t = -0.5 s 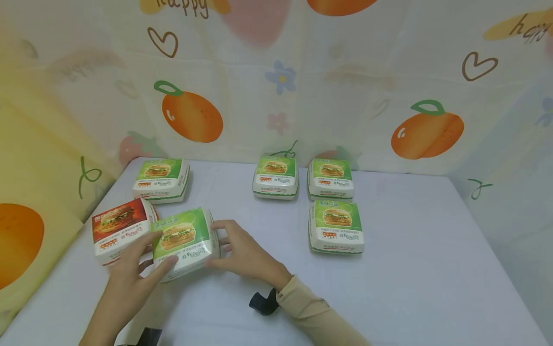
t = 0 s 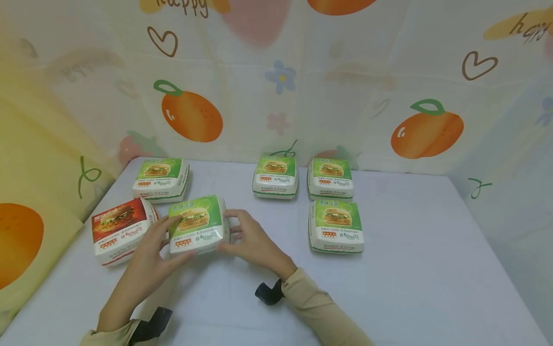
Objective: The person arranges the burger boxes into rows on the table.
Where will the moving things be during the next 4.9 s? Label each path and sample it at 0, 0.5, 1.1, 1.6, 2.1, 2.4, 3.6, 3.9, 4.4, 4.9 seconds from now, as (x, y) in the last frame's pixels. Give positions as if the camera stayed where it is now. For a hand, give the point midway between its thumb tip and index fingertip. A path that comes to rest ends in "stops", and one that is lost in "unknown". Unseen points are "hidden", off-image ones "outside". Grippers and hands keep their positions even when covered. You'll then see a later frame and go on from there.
green and white burger box: (197, 225) (204, 214) (210, 206) (212, 199) (212, 191) (213, 186) (222, 174) stops
left hand: (185, 233) (190, 221) (195, 210) (196, 205) (196, 198) (197, 193) (205, 179) (205, 178) (206, 177) (201, 179)
right hand: (216, 228) (220, 219) (226, 211) (226, 207) (225, 205) (225, 203) (228, 197) (228, 196) (229, 195) (224, 197)

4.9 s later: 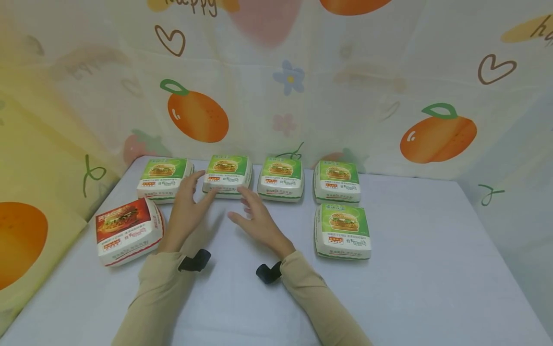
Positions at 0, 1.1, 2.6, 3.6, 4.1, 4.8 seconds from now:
red and white burger box: (130, 231) (130, 231) (140, 233) (174, 226) (189, 223) (213, 220)
left hand: (206, 180) (145, 192) (120, 220) (156, 213) (171, 210) (191, 206)
right hand: (229, 199) (192, 224) (161, 240) (193, 229) (209, 227) (231, 227)

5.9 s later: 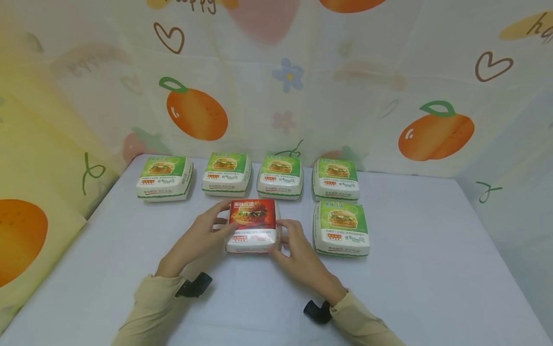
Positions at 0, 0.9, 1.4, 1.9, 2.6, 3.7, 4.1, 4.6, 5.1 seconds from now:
red and white burger box: (253, 225) (269, 224) (273, 222) stops
left hand: (233, 212) (249, 209) (252, 210) (253, 211) (252, 211) (222, 197) (204, 191) (184, 190) (166, 185)
right hand: (268, 233) (281, 231) (284, 230) (287, 231) (288, 227) (254, 224) (223, 219) (195, 219) (182, 216)

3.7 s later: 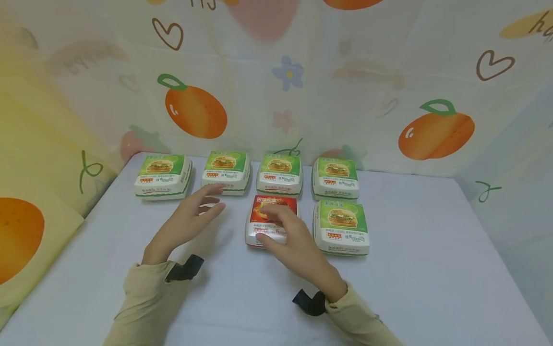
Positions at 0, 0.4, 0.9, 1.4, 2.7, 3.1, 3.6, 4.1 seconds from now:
left hand: (221, 195) (203, 190) (182, 189) (164, 183) (143, 170) (142, 173) (140, 179) (140, 185)
right hand: (254, 223) (222, 218) (194, 217) (180, 214) (175, 211) (176, 209) (173, 205) (167, 206)

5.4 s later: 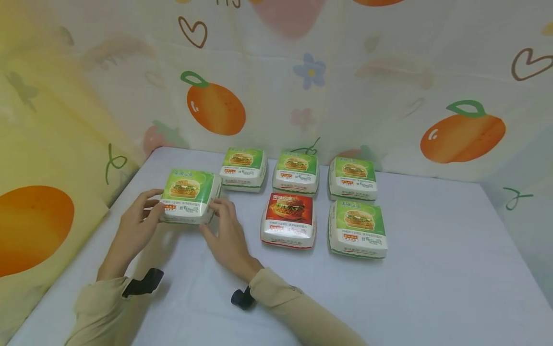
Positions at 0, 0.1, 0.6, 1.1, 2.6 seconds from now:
green and white burger box: (189, 196) (192, 199) (206, 205) (217, 212) (228, 210)
left hand: (159, 196) (161, 197) (175, 203) (188, 207) (201, 207)
right hand: (201, 213) (203, 215) (217, 222) (226, 229) (232, 232)

